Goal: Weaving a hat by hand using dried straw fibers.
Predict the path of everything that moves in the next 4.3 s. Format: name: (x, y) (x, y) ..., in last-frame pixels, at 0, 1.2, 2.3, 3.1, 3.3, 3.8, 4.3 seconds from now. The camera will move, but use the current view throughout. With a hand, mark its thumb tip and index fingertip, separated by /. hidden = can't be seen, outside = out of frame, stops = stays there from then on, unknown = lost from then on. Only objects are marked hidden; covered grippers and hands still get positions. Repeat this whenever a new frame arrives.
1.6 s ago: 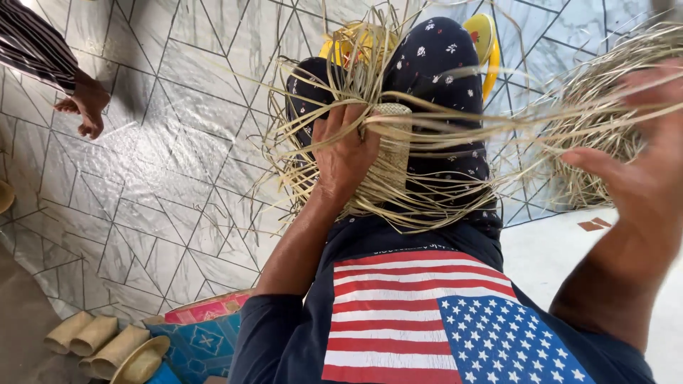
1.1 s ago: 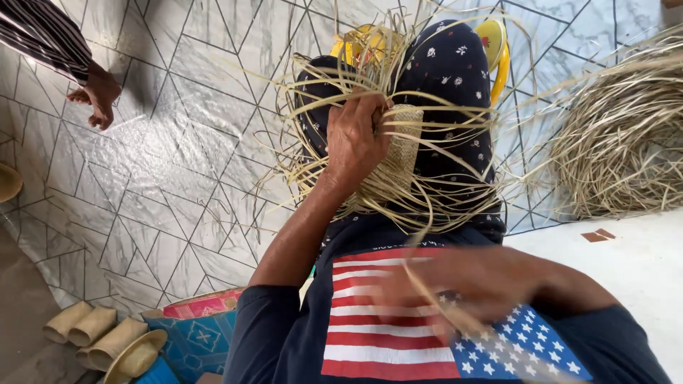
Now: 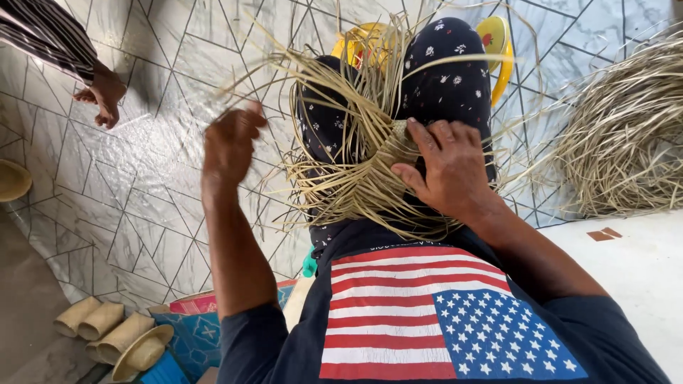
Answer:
partly woven straw hat: (382, 169) (388, 167) (385, 169) (384, 171) (384, 169) (366, 133) (366, 127)
left hand: (252, 105)/(264, 119) (389, 124)/(380, 142) (367, 144)/(350, 131) (358, 168)/(352, 164) (355, 170)/(353, 168) (350, 92)/(342, 99) (343, 98)/(343, 94)
right hand: (393, 167)/(409, 120) (398, 119)/(396, 119) (391, 129)/(389, 119) (395, 123)/(399, 116) (389, 145)/(389, 120) (406, 110)/(401, 98) (400, 106)/(403, 77)

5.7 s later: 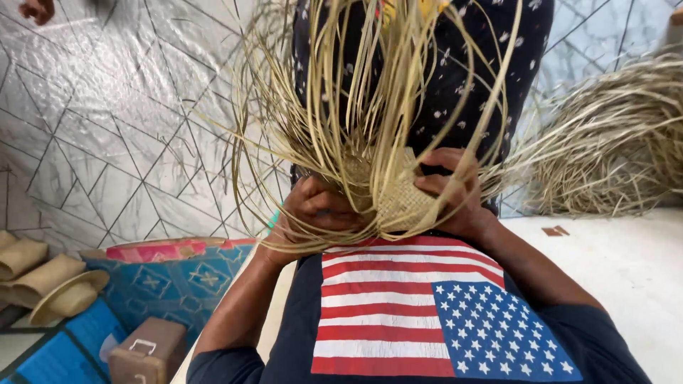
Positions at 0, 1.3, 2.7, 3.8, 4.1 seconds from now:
partly woven straw hat: (382, 190) (392, 149) (393, 151) (383, 154) (399, 153)
left hand: (342, 229)/(357, 216) (380, 124)/(382, 119) (370, 127)/(375, 122) (384, 123)/(384, 125) (386, 116)/(387, 118)
right hand: (408, 209)/(422, 180) (598, 220)/(584, 207) (385, 85)/(397, 84) (392, 148)/(384, 146) (614, 37)/(603, 27)

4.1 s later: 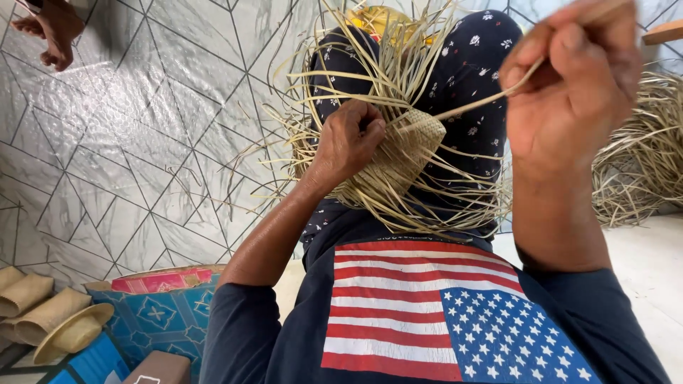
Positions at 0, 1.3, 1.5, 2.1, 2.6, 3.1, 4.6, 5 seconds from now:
partly woven straw hat: (393, 153) (392, 158) (392, 159) (393, 156) (387, 154) (393, 154) (409, 147) (399, 150)
left hand: (379, 121)/(380, 124) (392, 121)/(386, 119) (391, 121)/(385, 125) (387, 122)/(383, 120) (386, 117)/(385, 114) (392, 120)/(391, 116) (405, 116)/(403, 117) (394, 125)/(388, 125)
right hand: (577, 28)/(568, 21) (410, 132)/(411, 142) (401, 95)/(399, 112) (398, 108)/(399, 103) (405, 139)/(419, 148) (451, 159)/(445, 148) (430, 62)/(421, 67) (419, 113)/(425, 117)

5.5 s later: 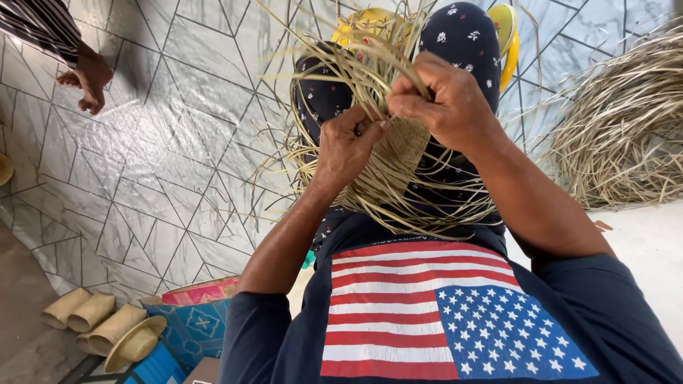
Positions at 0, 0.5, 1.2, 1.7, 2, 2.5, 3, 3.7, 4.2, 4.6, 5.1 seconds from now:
partly woven straw hat: (392, 156) (388, 159) (387, 162) (393, 164) (398, 167) (387, 164) (383, 161) (387, 164) (383, 166) (393, 174) (381, 172)
left hand: (382, 127)/(374, 133) (377, 119)/(373, 126) (387, 121)/(379, 139) (392, 123)/(376, 131) (388, 134)/(365, 140) (383, 132)/(366, 143) (371, 119)/(374, 123) (387, 120)/(371, 144) (384, 128)/(384, 128) (391, 145)/(391, 149) (392, 128)/(379, 125)
right hand: (391, 103)/(399, 105) (374, 97)/(390, 99) (421, 127)/(415, 132) (395, 122)/(401, 130) (407, 125)/(427, 136) (388, 113)/(414, 114) (388, 106)/(402, 108) (420, 139)/(433, 140) (412, 133)/(414, 121) (386, 107)/(391, 104) (392, 116)/(398, 117)

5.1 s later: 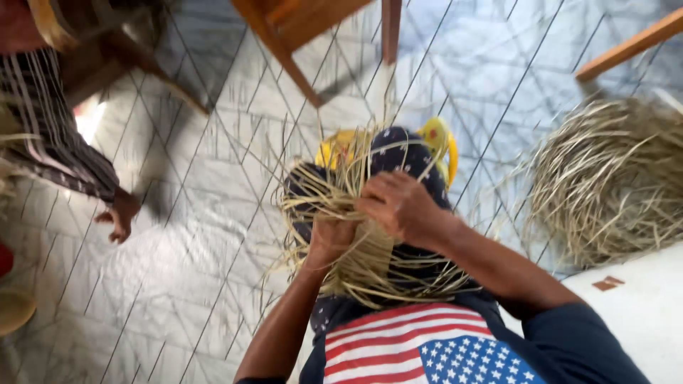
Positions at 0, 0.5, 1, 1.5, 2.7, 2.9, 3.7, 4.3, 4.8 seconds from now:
partly woven straw hat: (363, 250) (363, 247) (359, 254) (354, 239) (349, 242) (350, 241) (357, 240) stops
left hand: (368, 212)/(358, 211) (357, 206)/(342, 232) (351, 206)/(355, 212) (347, 203)/(338, 201) (304, 176)/(311, 181) (243, 163)/(254, 166) (339, 228)/(336, 230) (351, 225)/(346, 229) (343, 216)/(342, 231)
right hand: (358, 205)/(365, 205) (357, 184)/(367, 181) (369, 216)/(367, 215) (479, 197)/(485, 181) (361, 233)/(364, 201) (362, 233)/(366, 200) (356, 198)/(353, 194) (363, 199)/(365, 201) (305, 293)/(302, 293)

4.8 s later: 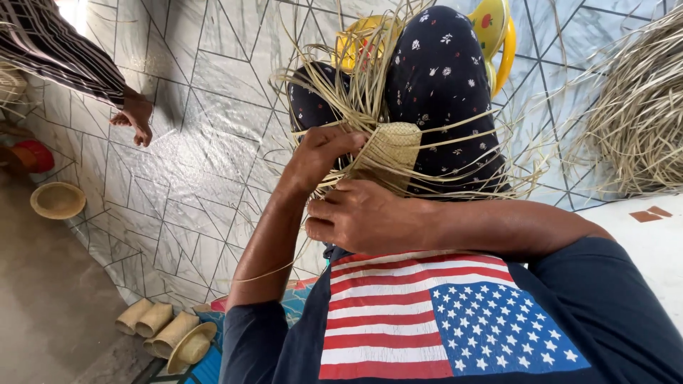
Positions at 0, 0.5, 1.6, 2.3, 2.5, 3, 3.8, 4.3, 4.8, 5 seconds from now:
partly woven straw hat: (382, 162) (388, 163) (375, 169) (372, 171) (369, 172) (370, 171) (382, 166) (373, 167) (381, 163) (379, 162)
left hand: (362, 136)/(360, 154) (378, 142)/(371, 142) (348, 138)/(342, 149) (359, 142)/(358, 143) (355, 136)/(361, 142) (354, 147)/(359, 144) (360, 147)/(360, 147) (360, 143)/(363, 140) stops
right hand: (317, 225)/(313, 224) (307, 248)/(289, 239) (352, 126)/(351, 120) (371, 140)/(383, 133) (371, 136)/(385, 134) (376, 148)/(384, 150) (352, 129)/(359, 126) (377, 156)/(371, 160) (400, 128)/(388, 114) (392, 143)/(392, 144)

